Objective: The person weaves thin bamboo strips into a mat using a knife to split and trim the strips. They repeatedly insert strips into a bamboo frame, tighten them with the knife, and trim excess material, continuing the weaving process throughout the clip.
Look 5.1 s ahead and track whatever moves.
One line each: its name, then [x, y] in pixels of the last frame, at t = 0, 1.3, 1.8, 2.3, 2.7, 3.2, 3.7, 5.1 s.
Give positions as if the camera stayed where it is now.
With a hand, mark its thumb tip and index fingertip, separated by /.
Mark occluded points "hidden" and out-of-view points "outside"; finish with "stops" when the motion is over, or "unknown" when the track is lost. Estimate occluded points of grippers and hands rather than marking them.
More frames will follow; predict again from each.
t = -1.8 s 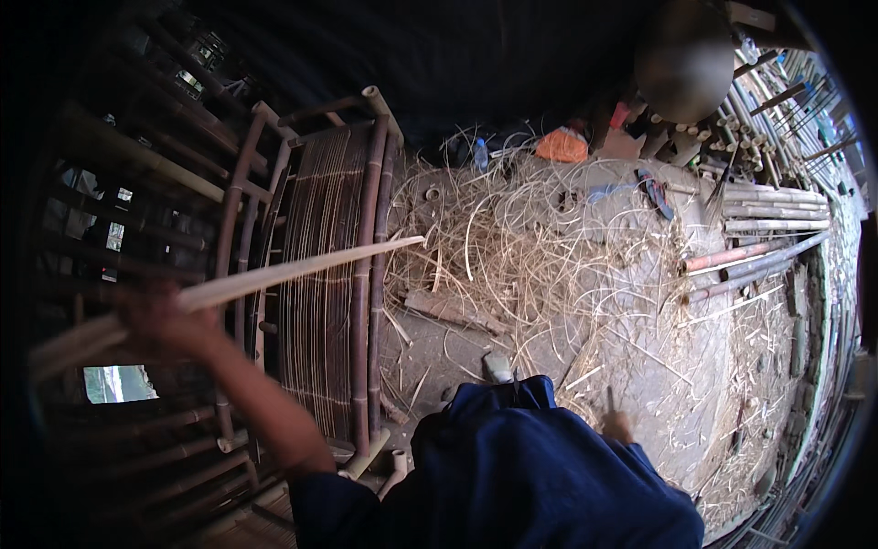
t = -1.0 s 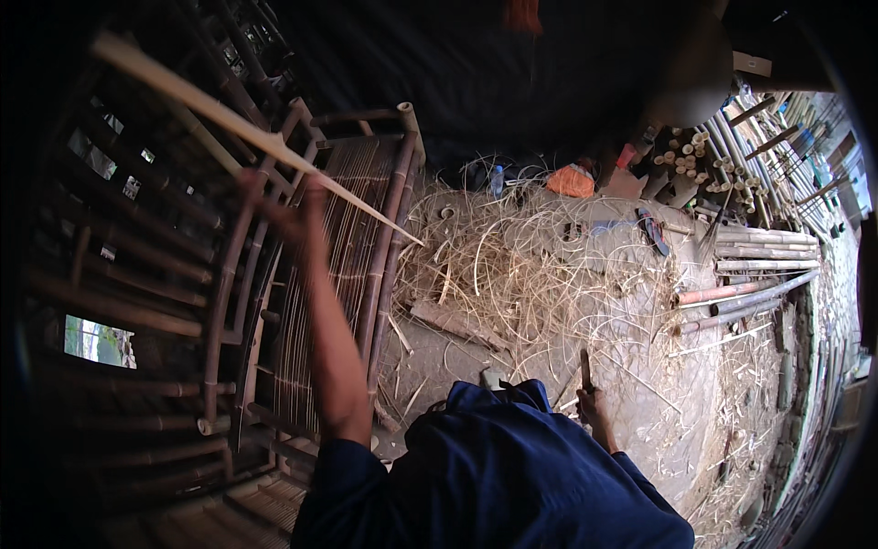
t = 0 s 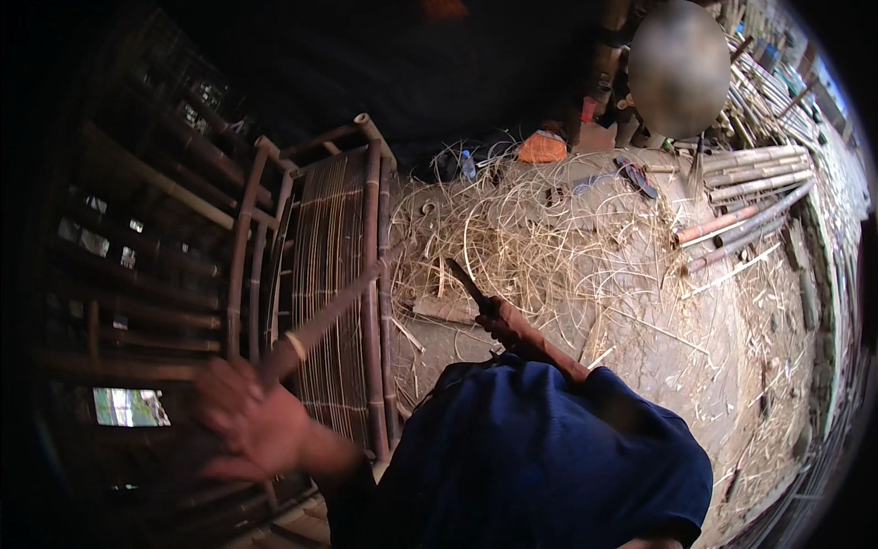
knife with dark handle: [471, 287] [340, 242] [320, 232] [344, 240] [422, 313] [460, 244] [583, 281] [458, 188]
long bamboo strip: [305, 339] [224, 255] [203, 289] [200, 385] [199, 432] [342, 350] [553, 279] [527, 215]
left hand: [203, 486]/[222, 417] [140, 334]/[170, 275] [133, 313]/[161, 266] [149, 375]/[163, 339] [144, 431]/[167, 386] [263, 344]/[303, 246] [543, 291]/[541, 228] [442, 71]/[400, 33]
right hand: [476, 319]/[484, 314] [376, 296]/[374, 245] [359, 301]/[366, 248] [363, 345]/[375, 291] [439, 345]/[444, 339] [503, 344]/[512, 268] [610, 350]/[633, 281] [514, 240]/[499, 206]

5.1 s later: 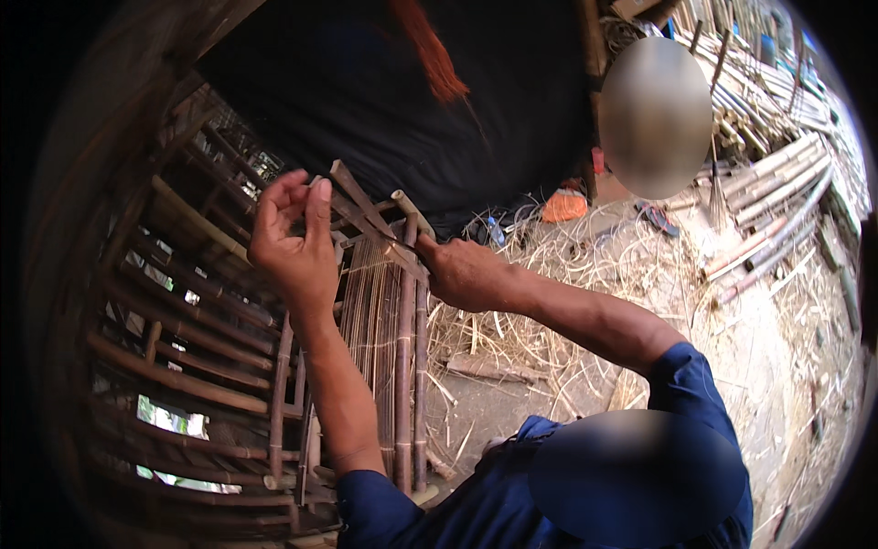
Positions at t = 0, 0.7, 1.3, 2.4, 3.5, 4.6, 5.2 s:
knife with dark handle: [397, 242] [391, 290] [397, 331] [384, 294] [412, 313] [421, 328] [457, 332]
long bamboo strip: [388, 247] [310, 273] [331, 355] [310, 273] [288, 257] [308, 274] [323, 274]
left hand: [324, 186]/[306, 174] [299, 235]/[285, 241] [354, 331]/[349, 334] [285, 233]/[283, 244] [226, 184]/[205, 188] [304, 249]/[305, 261] [302, 243]/[304, 254]
right hand: [441, 274]/[431, 252] [417, 313]/[410, 297] [424, 343]/[424, 333] [409, 302]/[405, 292] [431, 322]/[432, 316] [443, 329]/[441, 324] [475, 333]/[476, 332]

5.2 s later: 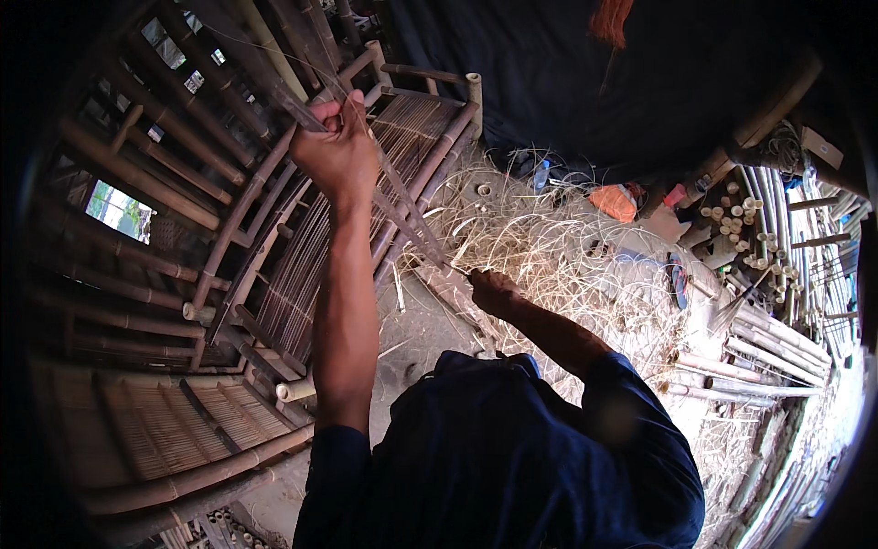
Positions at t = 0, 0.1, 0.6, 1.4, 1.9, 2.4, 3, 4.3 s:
knife with dark handle: [460, 270] [464, 270] [473, 284] [514, 344] [467, 292] [463, 247] [457, 188] [335, 139]
long bamboo strip: [364, 151] [371, 148] [347, 143] [308, 243] [332, 223] [295, 212] [335, 217] [310, 161]
long bamboo strip: hidden hidden hidden [178, 160] [229, 173] [239, 211] [322, 102] [322, 102]
left hand: [359, 93]/[351, 109] [364, 96]/[356, 111] [315, 78]/[299, 98] [204, 234]/[206, 237] [260, 246]/[250, 251] [274, 226]/[283, 221] [285, 278]/[303, 268] [316, 169]/[319, 168]
right hand: [478, 284]/[477, 282] [485, 282]/[486, 281] [492, 296]/[493, 297] [510, 363]/[517, 368] [467, 317]/[475, 320] [478, 280]/[488, 279] [439, 216]/[451, 221] [351, 151]/[360, 145]

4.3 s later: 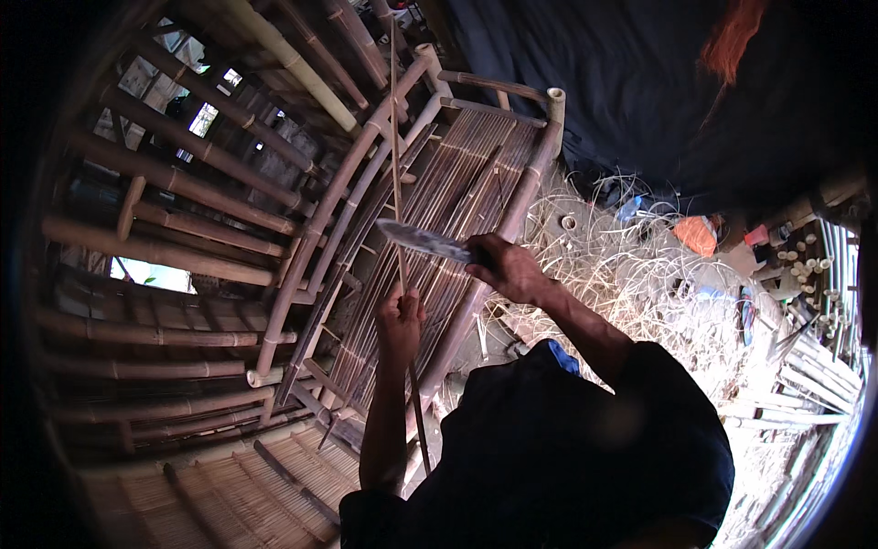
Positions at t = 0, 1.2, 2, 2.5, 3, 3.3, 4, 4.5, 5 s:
knife with dark handle: [436, 244] [531, 109] [410, 280] [482, 136] [528, 97] [579, 76] [490, 237] [626, 193] [640, 213]
long bamboo strip: [403, 274] [464, 242] [422, 256] [443, 277] [453, 254] [487, 260] [467, 320] [494, 385] [477, 428]
left hand: [417, 290]/[417, 282] [430, 422]/[425, 401] [444, 275]/[418, 243] [446, 387]/[420, 339] [430, 441]/[406, 398] [436, 422]/[433, 406] [470, 388]/[451, 346] [427, 511]/[428, 489] [426, 535]/[416, 518]
right hand: [466, 272]/[471, 249] [549, 106]/[568, 124] [447, 295]/[463, 276] [501, 164]/[512, 183] [545, 113]/[559, 125] [586, 102]/[590, 126] [517, 261]/[535, 261] [631, 237]/[646, 252] [639, 232]/[659, 251]

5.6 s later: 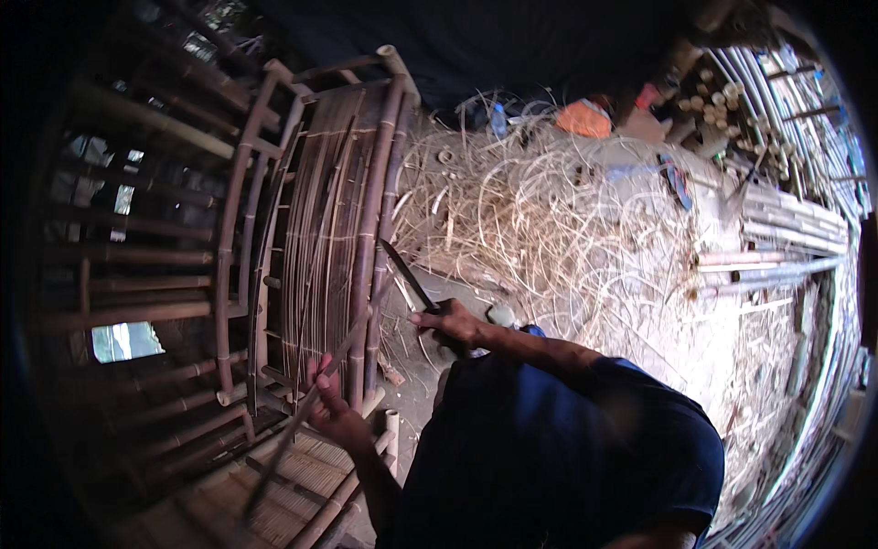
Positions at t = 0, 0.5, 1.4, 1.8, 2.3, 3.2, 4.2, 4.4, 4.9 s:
knife with dark handle: [416, 285] [421, 196] [373, 265] [368, 170] [390, 166] [364, 198] [475, 159] [444, 121] [388, 316]
long bamboo strip: [327, 377] [410, 255] [364, 285] [371, 271] [400, 285] [380, 282] [438, 267] [427, 254] [396, 277]
left hand: [318, 383]/[310, 362] [397, 363]/[378, 338] [402, 380]/[385, 352] [410, 428]/[395, 402] [395, 405]/[379, 385] [394, 378]/[396, 362] [388, 422]/[404, 423] [406, 410]/[410, 403] [419, 307]/[411, 304]
right hand: [417, 315]/[423, 323] [409, 233]/[412, 243] [389, 278]/[411, 260] [391, 178]/[421, 176] [382, 190]/[391, 202] [394, 201]/[428, 196] [458, 182]/[458, 197] [448, 157]/[463, 168] [423, 323]/[438, 301]

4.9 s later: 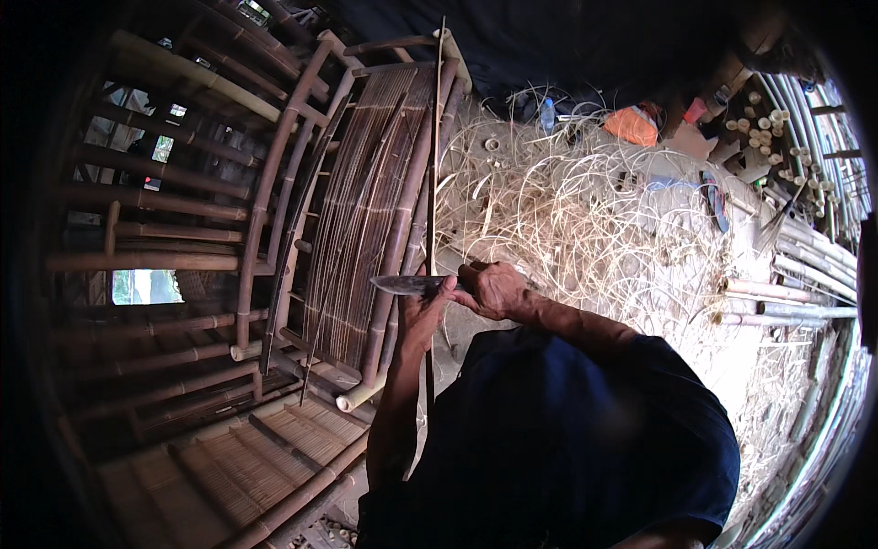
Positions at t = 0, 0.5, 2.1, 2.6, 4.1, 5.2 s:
knife with dark handle: [418, 285] [422, 253] [447, 173] [487, 70] [425, 248] [493, 148]
long bamboo strip: [432, 247] [415, 240] [429, 253] [445, 256] [430, 247] [472, 225]
left hand: [451, 280]/[444, 277] [432, 347]/[424, 323] [423, 360]/[415, 335] [418, 420]/[418, 402] [439, 310]/[438, 297] [431, 354]/[422, 328]
right hand: [453, 297]/[470, 279] [450, 232]/[470, 223] [464, 182]/[492, 184] [498, 94]/[526, 108] [453, 253]/[480, 243] [477, 162]/[474, 172]

